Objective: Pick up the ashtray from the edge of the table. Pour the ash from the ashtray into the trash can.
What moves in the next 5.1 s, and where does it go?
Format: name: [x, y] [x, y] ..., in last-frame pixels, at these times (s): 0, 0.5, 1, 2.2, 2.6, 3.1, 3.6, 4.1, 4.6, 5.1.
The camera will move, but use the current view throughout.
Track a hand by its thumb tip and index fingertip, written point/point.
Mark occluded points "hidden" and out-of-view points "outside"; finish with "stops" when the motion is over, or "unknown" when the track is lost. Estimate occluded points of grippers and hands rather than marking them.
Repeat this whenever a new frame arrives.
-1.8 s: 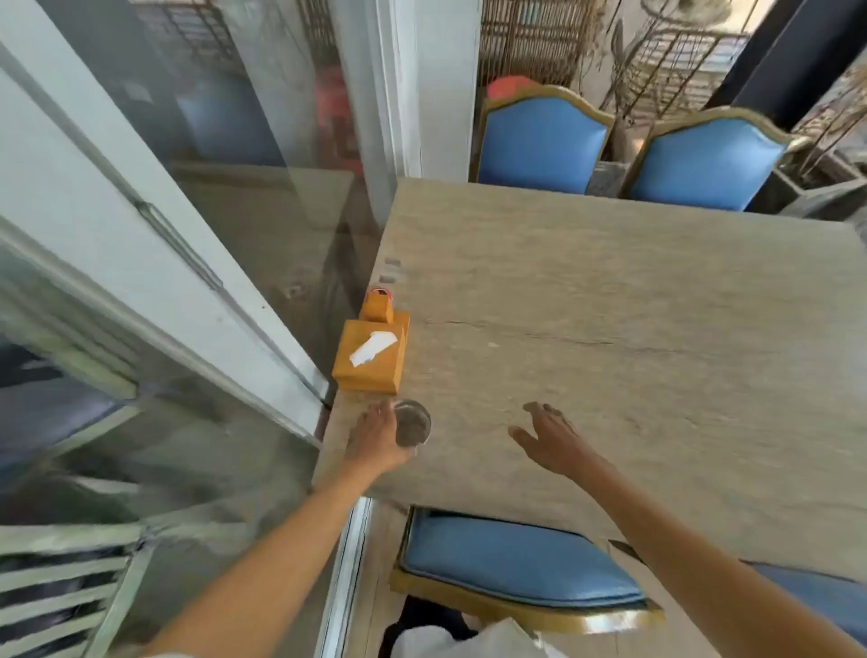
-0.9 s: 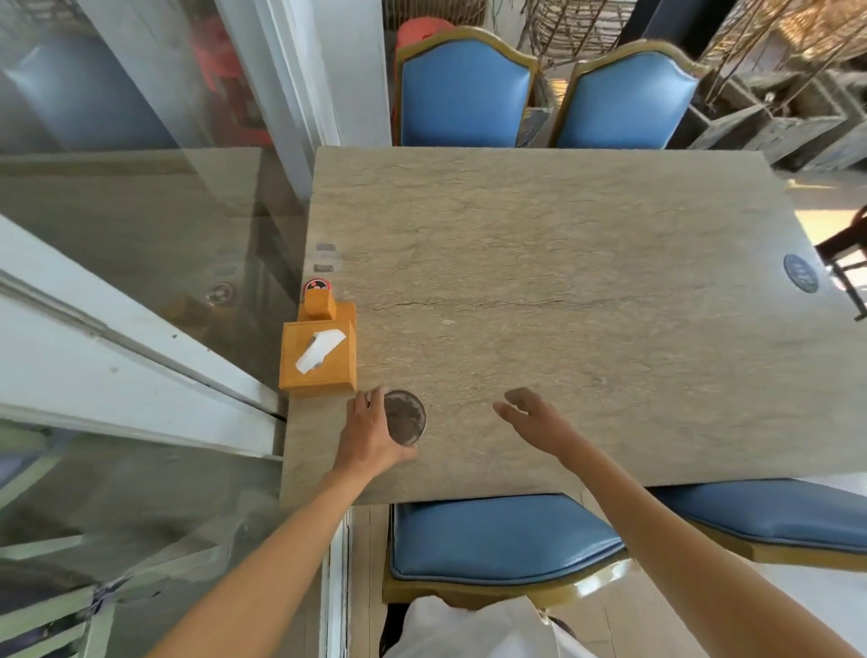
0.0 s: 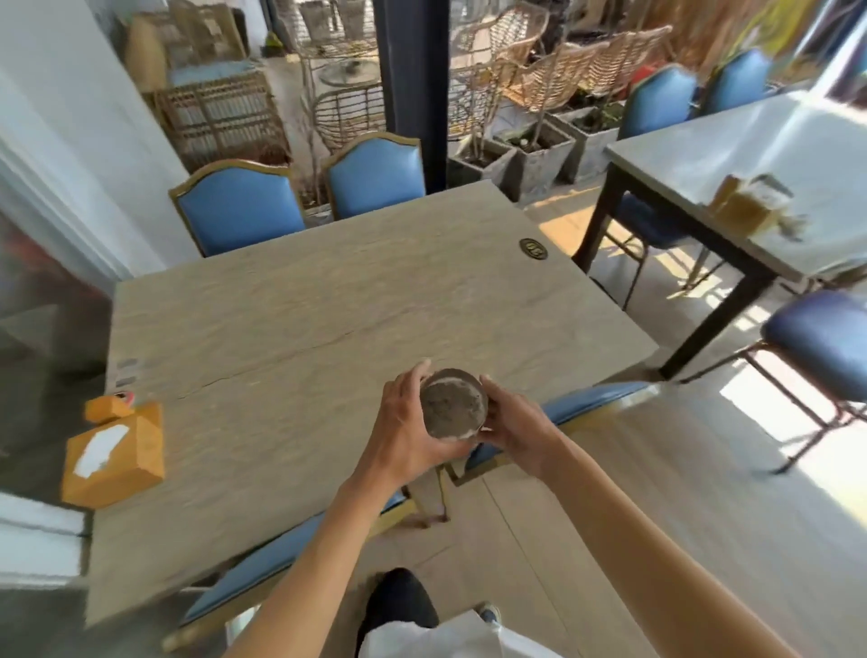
round metal ashtray: [452, 406] [637, 386] [773, 330] [715, 237] [676, 218] [641, 230] [604, 277] [585, 299] stops
left hand: [481, 441]/[430, 359] [664, 428]/[628, 335] [720, 293]/[699, 298] [679, 256]/[657, 256] [648, 238]/[627, 242] [629, 253]/[615, 261] [584, 299]/[577, 303] [575, 317]/[564, 318] stops
right hand: [480, 379]/[458, 402] [665, 367]/[609, 380] [808, 308]/[742, 316] [725, 217]/[693, 242] [680, 199]/[657, 225] [640, 218]/[629, 236] [602, 265]/[594, 281] [578, 292]/[580, 301] [575, 293]/[579, 303] [578, 302]/[581, 298]

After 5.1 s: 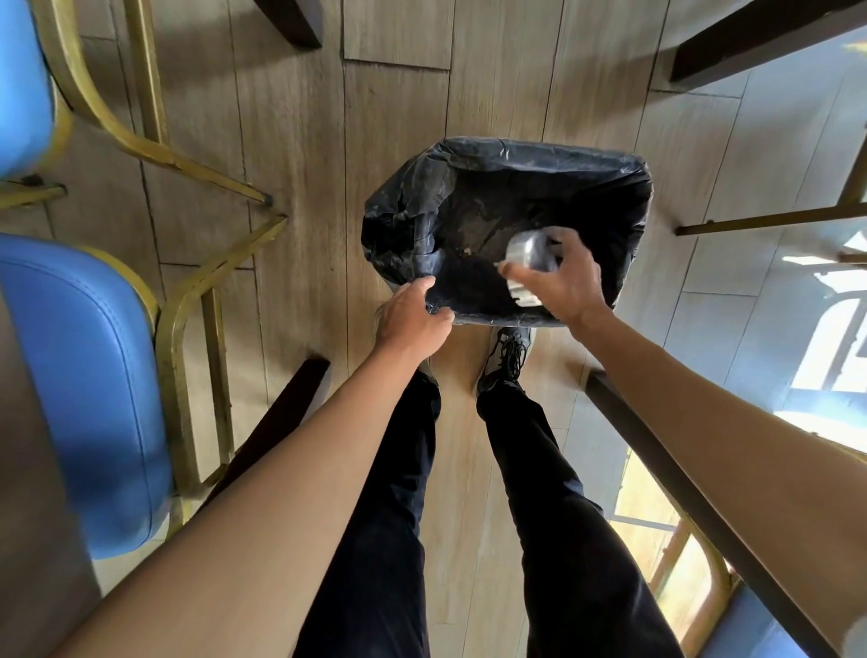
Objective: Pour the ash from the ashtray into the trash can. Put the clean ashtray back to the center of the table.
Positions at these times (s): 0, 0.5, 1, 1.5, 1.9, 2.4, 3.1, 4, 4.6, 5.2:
round metal ashtray: [530, 265] [509, 253] [540, 260] [616, 290] outside hidden hidden hidden hidden hidden
left hand: [443, 307]/[430, 273] [444, 306]/[431, 272] [445, 314]/[429, 276] [472, 357]/[439, 319] [610, 614]/[558, 482] unknown
right hand: [501, 261]/[547, 229] [476, 278]/[519, 223] [532, 237]/[528, 241] [672, 265]/[591, 266] outside unknown

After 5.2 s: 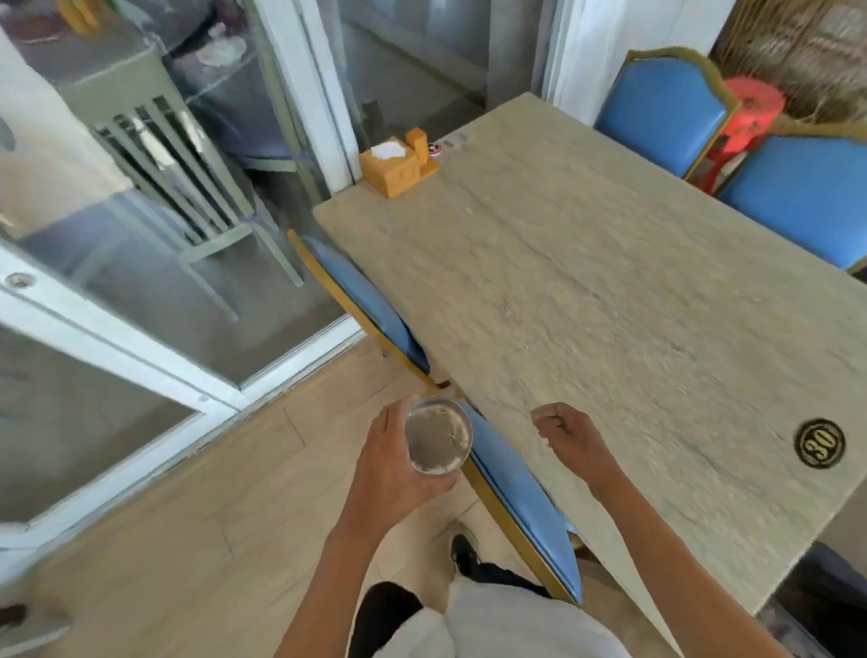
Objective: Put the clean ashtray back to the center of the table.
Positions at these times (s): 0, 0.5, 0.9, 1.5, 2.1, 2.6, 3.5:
round metal ashtray: [438, 436] [443, 336] [445, 306] [503, 296] [528, 297] [565, 267] [592, 246]
left hand: [464, 478]/[425, 398] [450, 373]/[443, 306] [437, 332]/[454, 281] [499, 315]/[508, 278] [522, 320]/[525, 278] [560, 290]/[559, 249] [586, 270]/[588, 224]
right hand: [538, 419]/[529, 420] [527, 384]/[523, 386] [489, 361]/[523, 357] [505, 349]/[553, 326] [510, 349]/[555, 327] stops

